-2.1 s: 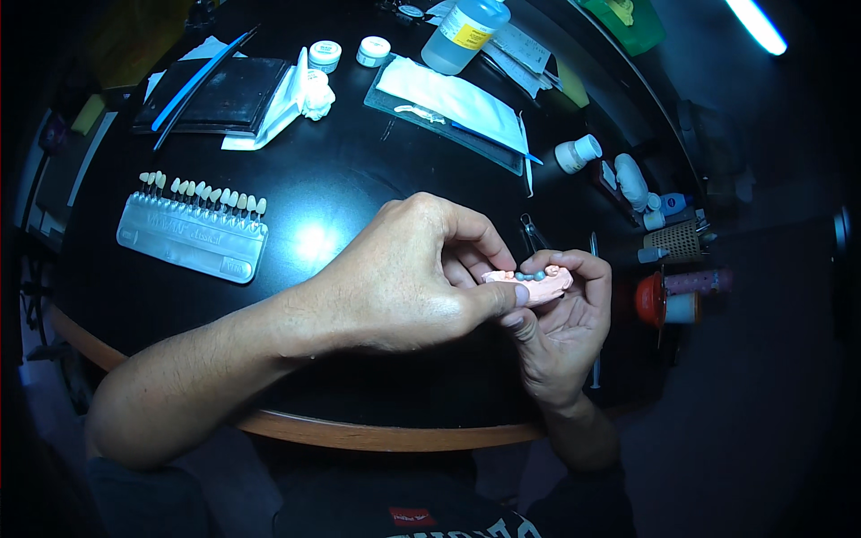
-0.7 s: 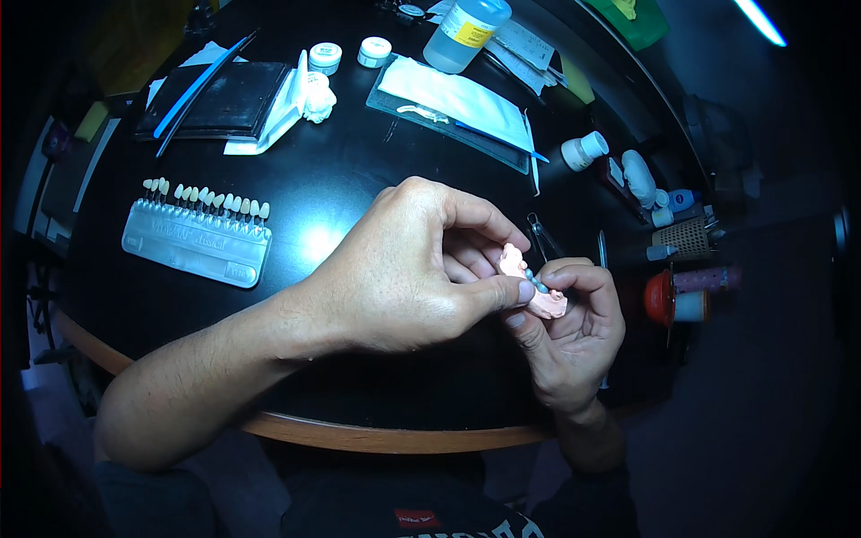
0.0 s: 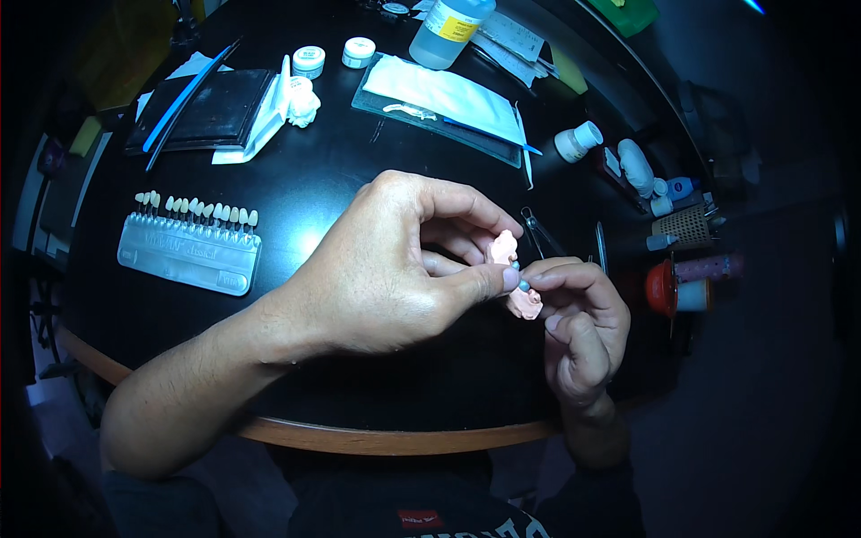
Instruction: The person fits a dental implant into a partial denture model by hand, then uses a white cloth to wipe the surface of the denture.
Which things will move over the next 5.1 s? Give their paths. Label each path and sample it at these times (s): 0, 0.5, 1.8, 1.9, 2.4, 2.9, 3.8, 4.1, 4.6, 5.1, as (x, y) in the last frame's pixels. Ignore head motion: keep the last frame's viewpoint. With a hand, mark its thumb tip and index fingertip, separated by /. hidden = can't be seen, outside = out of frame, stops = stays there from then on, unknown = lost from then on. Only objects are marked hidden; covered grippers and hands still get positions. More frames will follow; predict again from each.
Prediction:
left hand: (513, 280)/(514, 237) (502, 293)/(505, 255) (499, 301)/(504, 261) (501, 305)/(507, 262) (503, 312)/(510, 274) (499, 310)/(510, 265) (506, 307)/(511, 262) (500, 302)/(508, 258) (498, 298)/(508, 255) (501, 295)/(510, 253)
right hand: (562, 324)/(540, 280) (528, 303)/(527, 292) (520, 297)/(530, 281) (522, 295)/(534, 279) (527, 293)/(538, 281) (534, 289)/(540, 275) (529, 293)/(529, 279) (532, 296)/(529, 281) (528, 298)/(528, 286) (523, 301)/(525, 289)

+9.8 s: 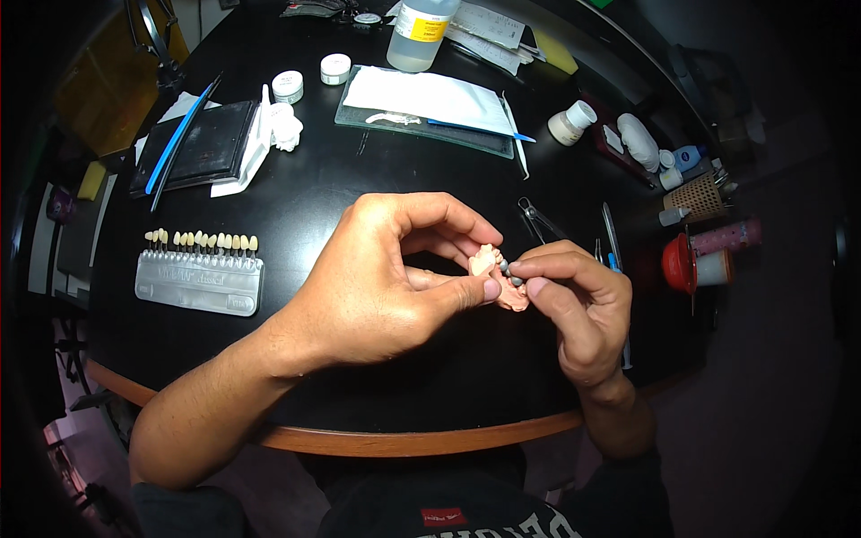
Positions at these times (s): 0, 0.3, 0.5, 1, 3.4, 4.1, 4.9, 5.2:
pink dental model: (498, 280) (498, 278) (500, 279) (496, 281) hidden (495, 264) (482, 297) (483, 299)
small gray metal dental bridge: (510, 274) (514, 273) (519, 268) (512, 272) hidden (497, 252) (488, 272) (487, 277)
left hand: (492, 287)/(495, 245) (493, 291)/(497, 245) (490, 291)/(496, 246) (496, 295)/(498, 249) (465, 228)/(453, 199) (495, 283)/(489, 240) (477, 284)/(473, 283) (476, 292)/(477, 277)

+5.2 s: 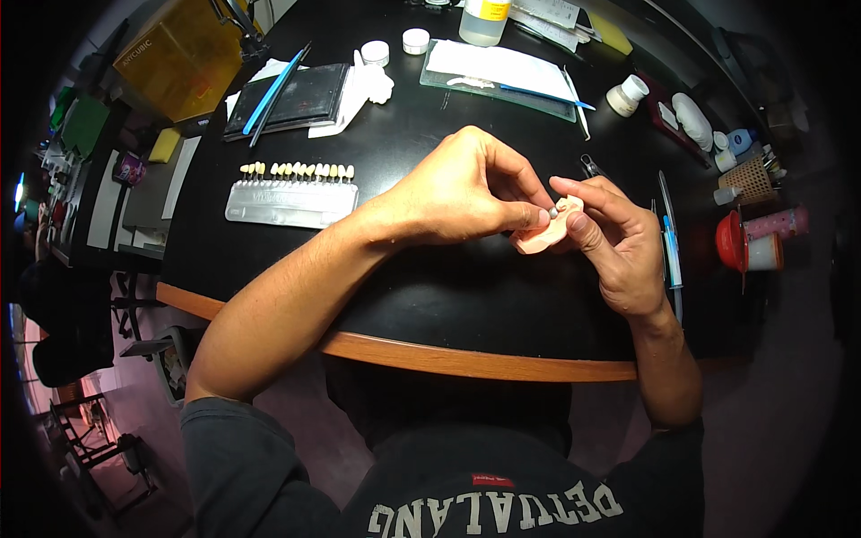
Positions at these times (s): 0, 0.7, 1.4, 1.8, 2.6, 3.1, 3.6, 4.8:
pink dental model: (549, 230) (548, 230) (552, 230) (556, 226) (557, 223) (544, 208) (533, 207) (532, 169)
small gray metal dental bridge: (553, 213) (555, 212) (554, 216) (555, 215) (557, 210) (549, 201) (539, 199) (535, 161)
left hand: (543, 224)/(544, 214) (549, 216)/(547, 215) (543, 201)/(559, 207) (555, 217)/(559, 204) (541, 208)/(558, 206) (542, 232)/(545, 196) (527, 228)/(529, 194) (531, 189)/(518, 151)
right hand: (569, 216)/(551, 185) (570, 215)/(553, 186) (579, 217)/(560, 187) (576, 217)/(562, 189) (578, 217)/(568, 189) (559, 222)/(562, 196) (798, 129)/(799, 127) (793, 115)/(792, 118)

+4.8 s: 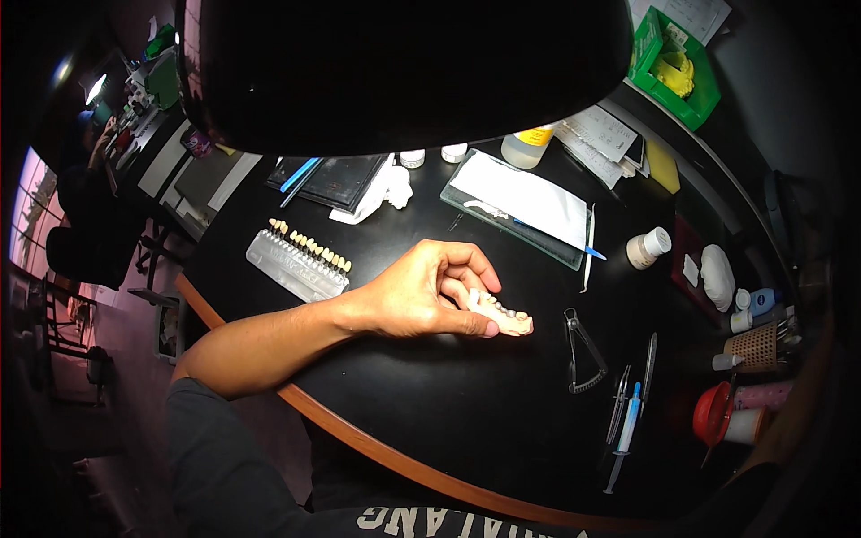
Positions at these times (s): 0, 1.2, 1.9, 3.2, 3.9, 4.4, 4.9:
pink dental model: (499, 316) (491, 309) (490, 359) (490, 387) (499, 375) stops
small gray metal dental bridge: (504, 309) (495, 302) hidden (500, 385) (507, 369) stops
white tissue cloth: hidden hidden (504, 387) (519, 417) (513, 429) stops
left hand: (489, 335)/(494, 294) (478, 326)/(483, 287) (494, 389)/(487, 357) (475, 400)/(477, 366) (483, 387)/(488, 350) unknown

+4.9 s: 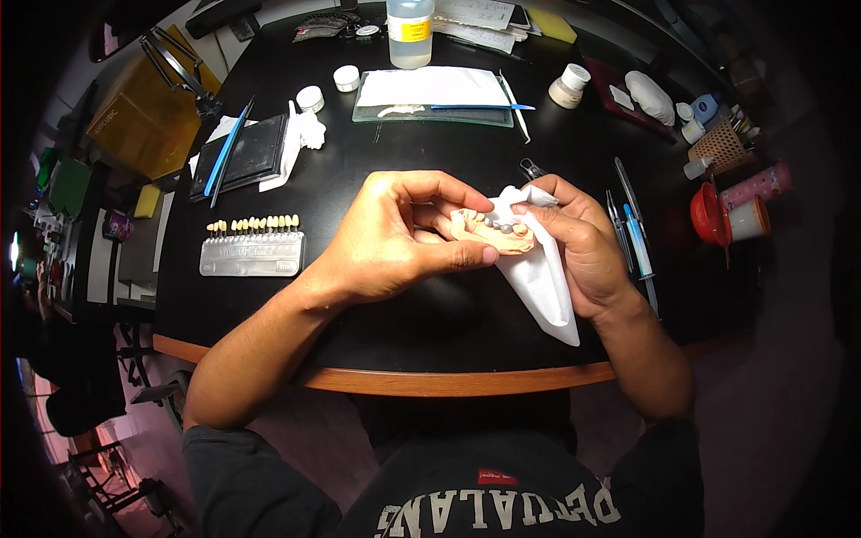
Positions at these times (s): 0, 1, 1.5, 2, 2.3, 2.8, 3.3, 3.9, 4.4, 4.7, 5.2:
pink dental model: (494, 234) (483, 239) (484, 239) (474, 241) (491, 249) (480, 202) (459, 182) (455, 188) (468, 204) (501, 237) (504, 246)
small gray metal dental bridge: (498, 225) hidden hidden hidden (500, 240) (484, 193) (461, 172) (459, 179) (471, 194) (505, 226) (499, 233)
white tissue cloth: (538, 266) (528, 272) (528, 271) (506, 242) (534, 271) (549, 286) stops
left hand: (486, 261)/(485, 215) (489, 261)/(477, 222) (486, 261)/(479, 223) (483, 262)/(472, 233) (489, 268)/(478, 234) (478, 221)/(479, 193) (460, 196)/(455, 171) (459, 212)/(450, 177) (465, 227)/(459, 192) (492, 263)/(493, 220) (494, 271)/(485, 225)
right hand: (529, 206)/(522, 194) (508, 235)/(513, 224) (507, 243)/(507, 232) (495, 234)/(495, 226) (506, 217)/(506, 208) (566, 220)/(548, 197) unknown

